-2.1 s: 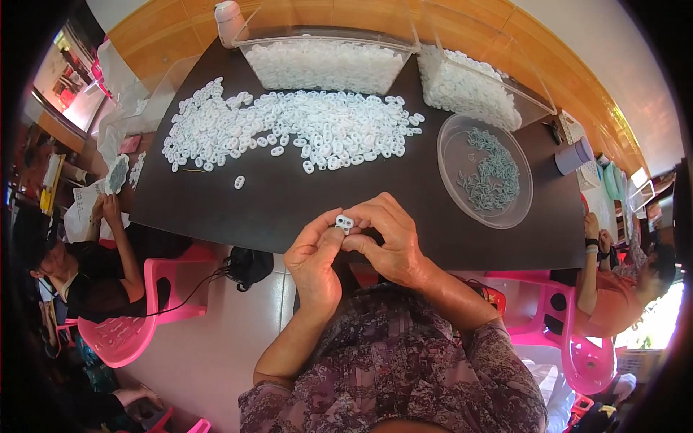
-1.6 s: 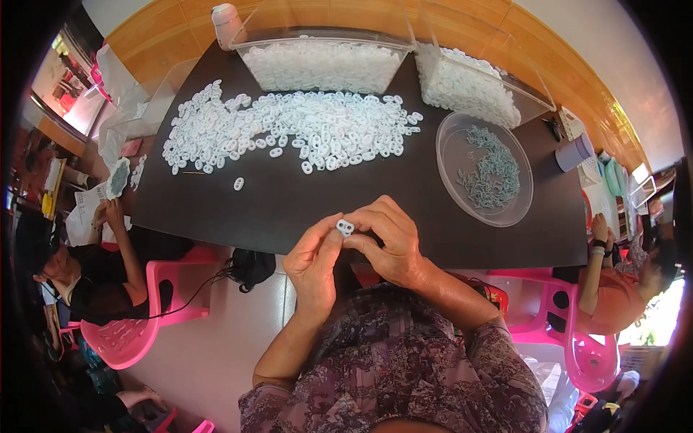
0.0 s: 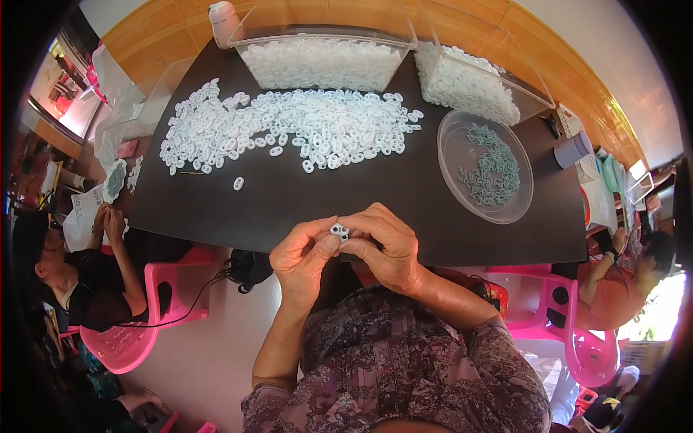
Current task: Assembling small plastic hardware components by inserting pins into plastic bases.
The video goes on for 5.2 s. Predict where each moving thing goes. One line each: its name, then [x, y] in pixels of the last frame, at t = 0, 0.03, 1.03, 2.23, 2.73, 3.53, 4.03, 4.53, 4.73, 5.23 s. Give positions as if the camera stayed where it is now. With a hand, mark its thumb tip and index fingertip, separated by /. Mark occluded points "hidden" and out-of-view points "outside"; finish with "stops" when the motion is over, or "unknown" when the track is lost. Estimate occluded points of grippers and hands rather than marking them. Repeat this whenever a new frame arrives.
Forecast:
white plastic link assembly with pin: [340, 232] [340, 232] [339, 237] [342, 243] [350, 231] [420, 72] [421, 41] hidden hidden hidden
left hand: [336, 238]/[333, 220] [336, 238]/[332, 220] [334, 242]/[331, 229] [333, 249]/[334, 236] [335, 233]/[337, 223] [279, 175]/[291, 152] [259, 162]/[266, 143] [289, 139]/[297, 125] [307, 151]/[318, 127] [258, 120]/[268, 104]
right hand: [345, 242]/[344, 221] [344, 242]/[344, 221] [342, 245]/[342, 226] [341, 248]/[347, 232] [354, 232]/[357, 223] [425, 72]/[423, 63] [429, 44]/[427, 37] [395, 15]/[393, 14] [388, 19]/[385, 18] [390, 22]/[389, 18]

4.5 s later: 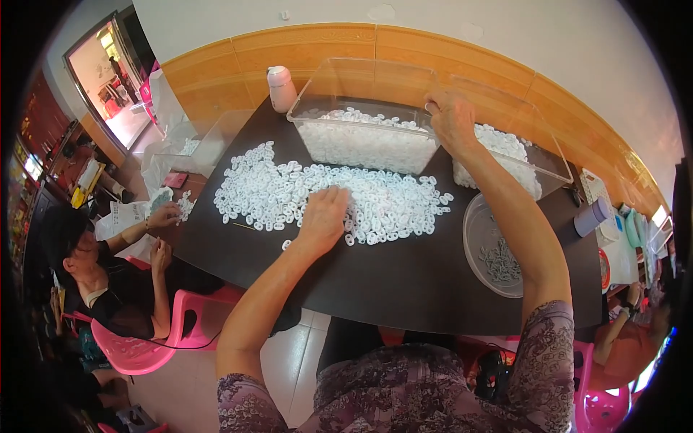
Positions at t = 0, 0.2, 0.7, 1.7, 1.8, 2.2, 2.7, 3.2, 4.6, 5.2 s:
white oval plastic base: hidden hidden [377, 262] [377, 262] [377, 262] [377, 262] [377, 262] hidden [385, 284] [387, 294]
left hand: [334, 210]/[343, 198] [349, 224]/[361, 204] [308, 190]/[319, 177] [310, 204]/[327, 180] [311, 205]/[329, 183] [303, 212]/[313, 189] [317, 219]/[325, 201] [341, 240]/[348, 222] [384, 288]/[383, 277] [390, 295]/[391, 291]
right hand: [432, 103]/[430, 103] [426, 106]/[423, 103] [428, 111]/[427, 107] [438, 158]/[436, 152] [438, 159]/[436, 154] [444, 171]/[441, 165] [446, 191]/[444, 187] [400, 264]/[398, 258] [398, 279]/[395, 273] [489, 255]/[489, 252]

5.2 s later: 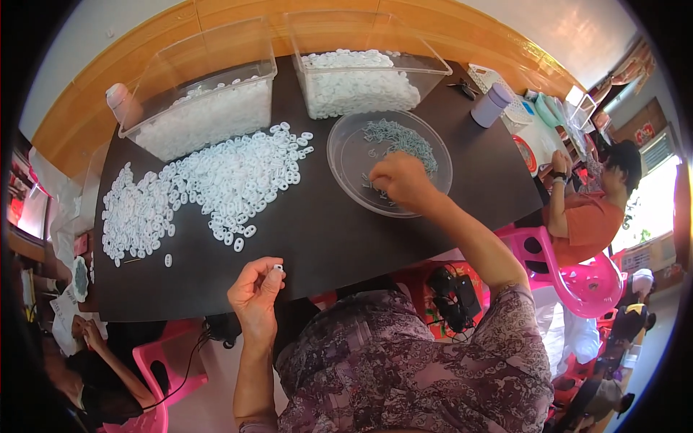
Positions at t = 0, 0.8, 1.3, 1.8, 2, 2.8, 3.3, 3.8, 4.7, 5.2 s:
white oval plastic base: [278, 267] [281, 277] [284, 275] [282, 261] [280, 265] [277, 269] [275, 272] [273, 272] [254, 269] [255, 271]
small grey pin: hidden hidden hidden [301, 241] [283, 266] [277, 270] [274, 274] [270, 273] [254, 269] [255, 271]
left hand: [277, 268]/[276, 264] [279, 274]/[278, 270] [282, 275]/[281, 269] [277, 262]/[279, 258] [275, 266]/[278, 265] [272, 273]/[276, 271] [272, 275]/[273, 274] [269, 275]/[268, 276] [246, 273]/[250, 268] [247, 275]/[248, 269]
right hand: [377, 180]/[376, 177] [343, 176]/[346, 175] [352, 175]/[354, 174] [310, 239]/[307, 232] [292, 264]/[288, 260] [283, 270]/[283, 263] [278, 275]/[277, 268] [272, 272]/[268, 264] [245, 225]/[246, 223] [256, 225]/[254, 223]

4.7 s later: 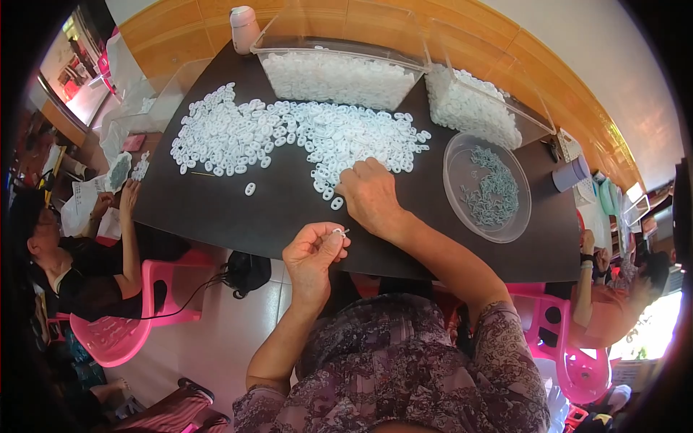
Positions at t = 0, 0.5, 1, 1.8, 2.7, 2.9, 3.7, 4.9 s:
white oval plastic base: [338, 232] [337, 234] [336, 232] [335, 230] [348, 234] [346, 234] [345, 236] [350, 241]
white oval plastic base: [354, 201] [356, 203] [357, 204] [356, 209] [356, 221] [353, 223] [349, 232] [348, 234]
right hand: [344, 188]/[347, 186] [356, 192]/[356, 189] [360, 193]/[361, 192] [363, 208]/[367, 202] [362, 221]/[357, 215] [361, 223]/[355, 216] [356, 241]/[350, 229] [352, 248]/[353, 225]

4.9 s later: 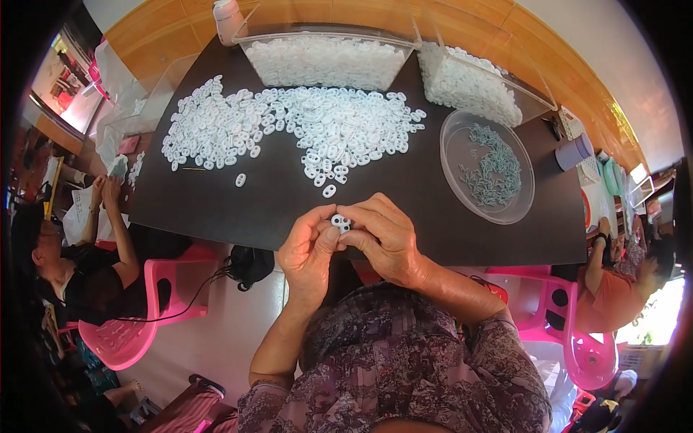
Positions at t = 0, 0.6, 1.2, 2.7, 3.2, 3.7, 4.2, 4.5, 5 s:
white oval plastic base: [343, 227] [337, 232] [334, 237] [331, 236] [330, 234] [332, 240] [333, 245] [335, 241] [326, 247]
white oval plastic base: [340, 221] [338, 229] [334, 234] [331, 233] [330, 231] [332, 237] [333, 242] [335, 239] [326, 244]
left hand: [338, 228]/[333, 208] [331, 237]/[330, 222] [325, 241]/[324, 227] [321, 239]/[321, 227] [320, 236]/[320, 222] [322, 245]/[325, 229] [325, 247]/[329, 234] [325, 242]/[328, 233] [316, 252]/[319, 237]
right hand: [346, 235]/[346, 210] [339, 241]/[339, 214] [335, 244]/[338, 221] [333, 244]/[333, 222] [332, 243]/[335, 224] [330, 246]/[337, 227] [331, 249]/[337, 232] [335, 246]/[340, 232] [321, 252]/[330, 228]

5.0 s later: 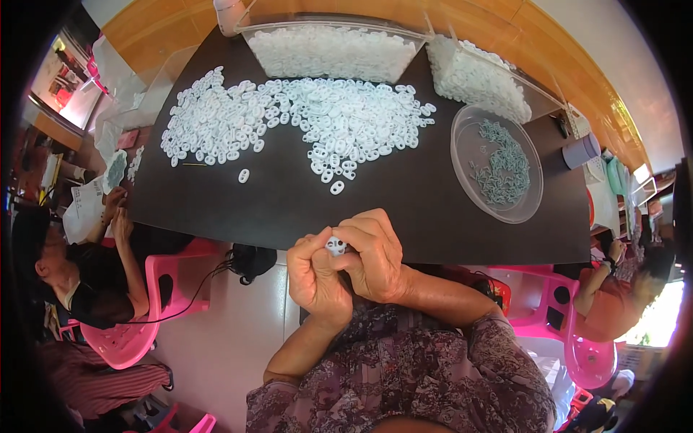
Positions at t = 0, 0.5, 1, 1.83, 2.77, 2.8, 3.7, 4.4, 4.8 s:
white oval plastic base: [336, 248] [338, 252] [333, 239] [520, 57] hidden hidden hidden hidden hidden
white oval plastic base: [336, 245] [338, 249] [333, 235] [519, 56] hidden hidden hidden hidden hidden
left hand: [325, 254]/[328, 237] [329, 254]/[332, 242] [318, 243]/[322, 227] [312, 197]/[310, 187] [354, 182]/[352, 184] [357, 185]/[354, 187] [381, 209]/[377, 212] [383, 212]/[379, 219] [381, 213]/[376, 218]
right hand: [330, 253]/[341, 229] [332, 256]/[342, 237] [333, 243]/[338, 225] [524, 58]/[528, 51] [481, 160]/[482, 157] [477, 167]/[479, 164] [473, 174]/[476, 166] [478, 164]/[477, 155] [462, 169]/[461, 165]

